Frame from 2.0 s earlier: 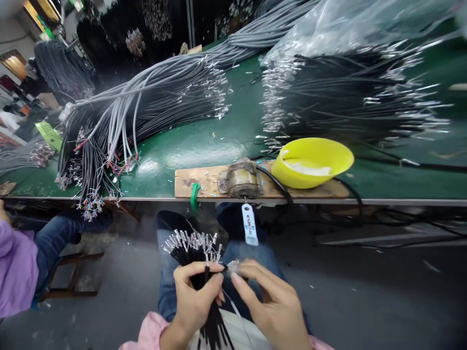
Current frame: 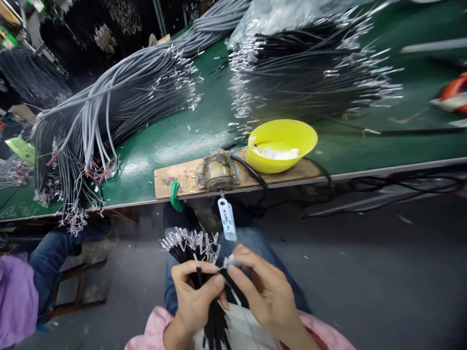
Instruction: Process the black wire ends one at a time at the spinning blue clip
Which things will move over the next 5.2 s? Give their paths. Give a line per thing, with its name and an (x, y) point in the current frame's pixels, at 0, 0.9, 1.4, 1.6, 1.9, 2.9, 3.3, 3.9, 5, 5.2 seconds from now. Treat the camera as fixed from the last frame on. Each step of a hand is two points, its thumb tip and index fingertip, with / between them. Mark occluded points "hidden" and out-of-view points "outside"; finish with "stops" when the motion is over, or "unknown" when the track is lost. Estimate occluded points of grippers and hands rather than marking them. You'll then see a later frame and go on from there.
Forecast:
left hand: (223, 276)/(220, 296) (216, 274)/(208, 270) (217, 278)/(212, 278) (209, 267)/(205, 268) (211, 269)/(205, 265) (216, 269)/(210, 263) (227, 274)/(220, 267) (220, 268)/(222, 273) (227, 266)/(217, 273) (229, 268)/(218, 274)
right hand: (232, 264)/(230, 278) (225, 261)/(222, 269) (222, 261)/(222, 274) (220, 262)/(220, 278) (214, 260)/(216, 272) (227, 260)/(230, 282) (220, 266)/(228, 287) (223, 260)/(221, 270) (225, 257)/(232, 278) (227, 258)/(236, 281)

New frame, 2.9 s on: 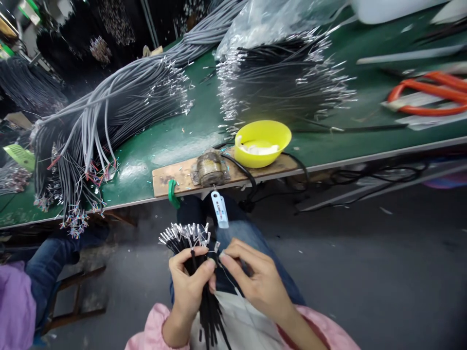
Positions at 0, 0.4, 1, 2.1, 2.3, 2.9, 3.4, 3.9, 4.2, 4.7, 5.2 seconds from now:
bundle of short black wires: (196, 269) (200, 272) (199, 268) (199, 265) (199, 266) (202, 269) (203, 269) (204, 270) (204, 268) (190, 266) (186, 263)
left hand: (213, 258)/(208, 254) (223, 260)/(217, 256) (218, 258)/(220, 262) (224, 254)/(215, 262) (226, 255)/(216, 263) (225, 258)/(221, 267) (225, 258)/(225, 267) (230, 265)/(228, 270) (228, 260)/(221, 262) (200, 244)/(200, 255) (185, 239)/(186, 251)
right hand: (223, 248)/(227, 269) (217, 254)/(226, 273) (220, 249)/(218, 259) (221, 247)/(229, 266) (223, 247)/(232, 268) (222, 250)/(226, 264) (224, 250)/(226, 263) (227, 249)/(236, 266) (261, 231)/(263, 242) (227, 260)/(234, 270) (226, 260)/(228, 267)

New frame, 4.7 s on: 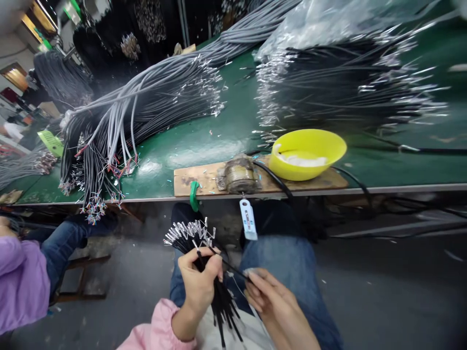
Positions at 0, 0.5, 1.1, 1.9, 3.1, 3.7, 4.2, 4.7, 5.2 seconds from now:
bundle of short black wires: (207, 268) (202, 265) (195, 259) (207, 267) (216, 268) (218, 274) (223, 274) (226, 266) (217, 252)
left hand: (221, 249)/(218, 260) (205, 241)/(203, 253) (193, 235)/(194, 242) (210, 246)/(210, 257) (208, 234)/(207, 244) (242, 268)/(237, 280) (257, 268)/(243, 281) (255, 262)/(241, 275) (239, 243)/(238, 258)
right hand: (248, 270)/(254, 282) (247, 271)/(246, 277) (244, 270)/(241, 276) (236, 282)/(234, 292) (241, 268)/(242, 283) (252, 268)/(251, 274) (255, 259)/(251, 279) (253, 245)/(258, 264) (257, 257)/(252, 266)

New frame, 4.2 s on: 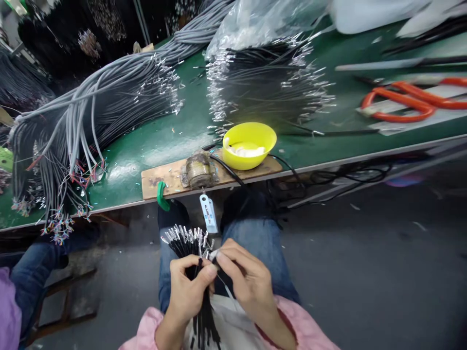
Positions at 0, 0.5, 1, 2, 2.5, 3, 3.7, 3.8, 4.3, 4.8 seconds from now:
bundle of short black wires: (193, 273) (195, 265) (187, 252) (187, 259) (185, 259) (174, 253) (182, 252) (182, 256) (189, 270) (187, 273)
left hand: (220, 261)/(212, 276) (219, 255)/(210, 269) (205, 239)/(206, 254) (213, 252)/(202, 255) (219, 261)/(210, 263) (204, 249)/(200, 251) (210, 246)/(210, 246) (209, 249)/(210, 250) (204, 262)/(216, 265) (205, 267)/(206, 272)
right hand: (218, 252)/(217, 273) (215, 240)/(221, 257) (218, 251)/(213, 262) (219, 234)/(217, 244) (219, 244)/(217, 262) (201, 198)/(213, 220) (216, 206)/(209, 221) (216, 215)/(215, 232) (201, 254)/(203, 259) (205, 250)/(212, 264)

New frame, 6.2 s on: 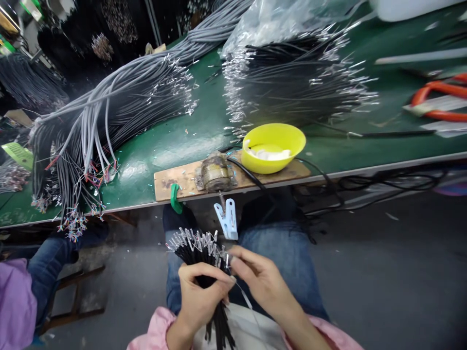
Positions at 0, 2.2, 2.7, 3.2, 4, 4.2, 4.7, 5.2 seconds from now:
bundle of short black wires: (206, 280) hidden (206, 283) (207, 291) (215, 315) (214, 309) (212, 292) (214, 270)

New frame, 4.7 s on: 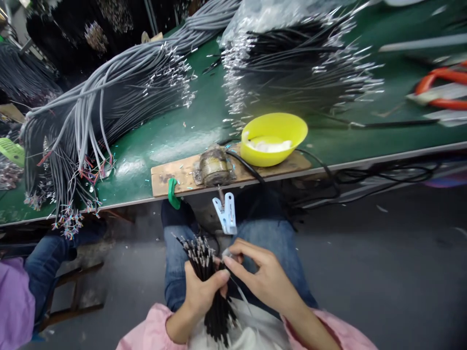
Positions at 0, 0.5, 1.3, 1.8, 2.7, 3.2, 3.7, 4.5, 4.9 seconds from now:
bundle of short black wires: (210, 287) (212, 265) (212, 267) (213, 269) (210, 269) (207, 276) (209, 278) (195, 269) (195, 267)
left hand: (229, 267)/(216, 265) (230, 248)/(220, 257) (228, 249)/(218, 265) (235, 250)/(220, 252) (227, 252)/(220, 264) (225, 257)/(216, 273) (220, 253)/(214, 268) (226, 258)/(219, 260) (212, 248)/(210, 261)
right hand: (222, 252)/(228, 268) (227, 237)/(224, 252) (229, 242)/(229, 252) (226, 239)/(227, 248) (230, 243)/(225, 250) (225, 237)/(224, 244) (231, 246)/(228, 255) (230, 196)/(224, 221) (229, 241)/(212, 236)

